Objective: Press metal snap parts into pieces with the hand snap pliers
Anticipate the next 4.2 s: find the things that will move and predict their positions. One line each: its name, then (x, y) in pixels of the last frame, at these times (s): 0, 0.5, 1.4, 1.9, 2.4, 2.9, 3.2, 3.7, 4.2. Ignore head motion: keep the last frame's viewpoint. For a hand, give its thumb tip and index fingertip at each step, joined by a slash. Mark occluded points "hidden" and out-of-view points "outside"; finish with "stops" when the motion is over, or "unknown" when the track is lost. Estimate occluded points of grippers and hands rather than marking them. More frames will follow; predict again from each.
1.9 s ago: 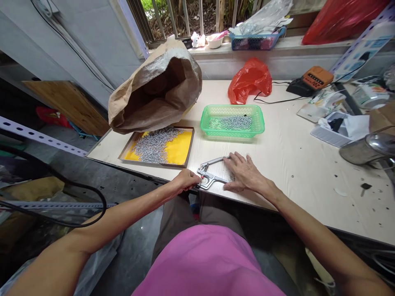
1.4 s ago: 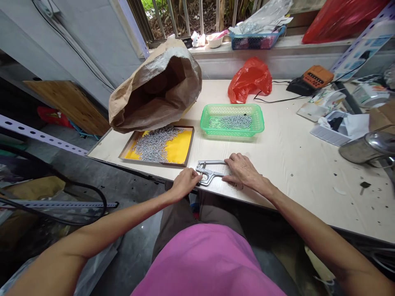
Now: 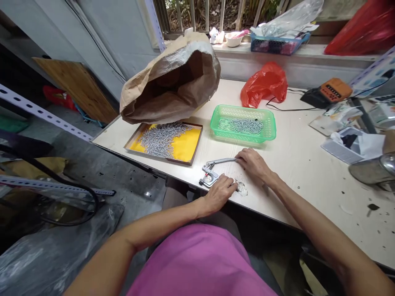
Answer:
left hand: (233, 187)/(237, 187) (227, 191)/(235, 191) (168, 143)/(170, 146) (181, 146)/(180, 147) (179, 148)/(176, 149) (209, 176)/(203, 178) (209, 178)/(204, 180) (210, 181)/(203, 181) (213, 179)/(212, 173)
right hand: (238, 159)/(237, 160) (201, 179)/(204, 179) (232, 162)/(229, 154) (177, 141)/(180, 143) (185, 143)/(184, 144) (227, 183)/(226, 182) (227, 182)/(227, 183) (226, 186)/(228, 159) (226, 181)/(229, 169)

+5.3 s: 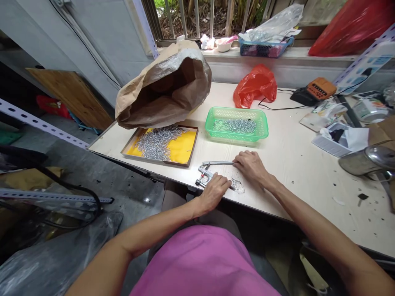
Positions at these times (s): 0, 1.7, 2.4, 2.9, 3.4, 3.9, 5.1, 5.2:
silver hand snap pliers: (214, 175) (207, 185) (219, 176) (220, 174) (221, 173) (220, 173) (226, 173) (227, 172)
left hand: (228, 187)/(232, 185) (195, 180)/(196, 179) (201, 170)/(203, 168) (208, 173)/(208, 173) (209, 177)/(203, 179) (211, 181)/(202, 180) (226, 181)/(230, 165) (226, 180)/(227, 168)
right hand: (236, 162)/(236, 163) (205, 170)/(206, 172) (236, 123)/(236, 120) (230, 186)/(230, 184) (230, 182)/(230, 183) (232, 183)/(232, 183) (232, 183)/(233, 165) (233, 182)/(236, 172)

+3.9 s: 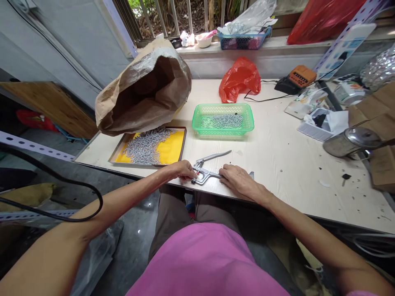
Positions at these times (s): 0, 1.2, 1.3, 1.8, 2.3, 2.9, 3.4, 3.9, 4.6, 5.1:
silver hand snap pliers: (209, 171) (216, 170) (217, 170) (214, 169) (205, 170) (200, 175) (202, 173) (207, 173) stops
left hand: (201, 180)/(192, 180) (217, 178)/(220, 162) (217, 178)/(217, 165) (217, 172)/(217, 166) (225, 185)/(228, 179) (154, 152)/(156, 156) (157, 153)/(160, 154) (198, 174)/(197, 178) stops
right hand: (222, 180)/(223, 180) (223, 179)/(223, 161) (224, 179)/(226, 168) (222, 173)/(224, 166) (212, 158)/(211, 159) (192, 140)/(191, 142) (212, 177)/(212, 178) (219, 177)/(220, 180) stops

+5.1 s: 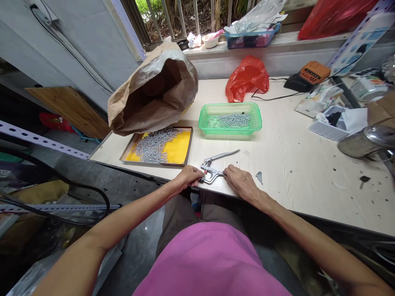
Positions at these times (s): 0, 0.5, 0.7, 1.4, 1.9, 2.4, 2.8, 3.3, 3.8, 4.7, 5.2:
silver hand snap pliers: (217, 171) (216, 171) (216, 171) (216, 170) (222, 170) (222, 171) (214, 172) (212, 178) (207, 175) (198, 176) (198, 176)
pile of small silver metal parts: (153, 146) (153, 146) (153, 146) (153, 146) (153, 146) (153, 146) (153, 146) (153, 146) (153, 146) (159, 152) (156, 152)
left hand: (206, 175)/(203, 179) (206, 177)/(201, 180) (207, 177)/(200, 180) (208, 176)/(202, 182) (225, 179)/(226, 163) (230, 175)/(224, 174) (225, 183)/(233, 180) (224, 191)/(230, 191) (213, 184)/(222, 176) (155, 145)/(152, 138) (146, 145)/(143, 138)
right hand: (227, 175)/(226, 176) (227, 175)/(226, 177) (224, 177)/(224, 171) (226, 179)/(228, 159) (229, 182)/(230, 164) (231, 175)/(233, 176) (233, 167)/(234, 164) (202, 179)/(203, 181) (215, 119)/(213, 118) (160, 143)/(161, 143) (169, 157)/(168, 158)

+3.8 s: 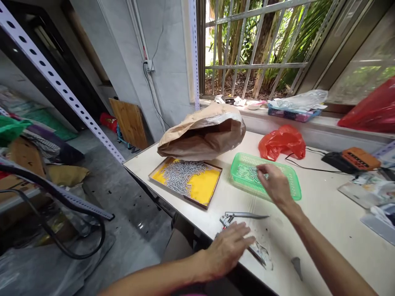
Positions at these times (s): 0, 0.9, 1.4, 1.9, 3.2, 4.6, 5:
silver hand snap pliers: (238, 231) (230, 228) (230, 228) (230, 228) (244, 229) (245, 231) (253, 231)
left hand: (243, 246)/(255, 240) (187, 172)/(185, 164) (179, 169)/(178, 161) (207, 172)/(208, 176) (230, 228)/(225, 233) (235, 234)/(233, 225) (254, 247)/(257, 225)
right hand: (258, 173)/(256, 170) (193, 173)/(192, 171) (200, 191)/(196, 190) (238, 209)/(231, 204) (263, 248)/(259, 253) (256, 248)/(258, 233) (260, 250)/(265, 235)

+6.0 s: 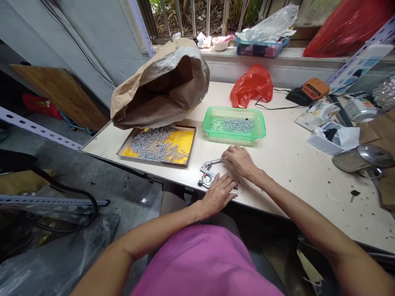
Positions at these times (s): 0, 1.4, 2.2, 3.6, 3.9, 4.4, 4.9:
left hand: (237, 195)/(239, 185) (192, 155)/(193, 156) (203, 178)/(201, 182) (227, 175)/(224, 171) (226, 174)/(226, 169) (230, 187)/(237, 185) (203, 174)/(209, 173)
right hand: (222, 161)/(221, 160) (229, 185)/(225, 184) (230, 183)/(227, 185) (228, 174)/(230, 172) (229, 174)/(232, 169) (217, 164)/(215, 164) (206, 150)/(204, 151)

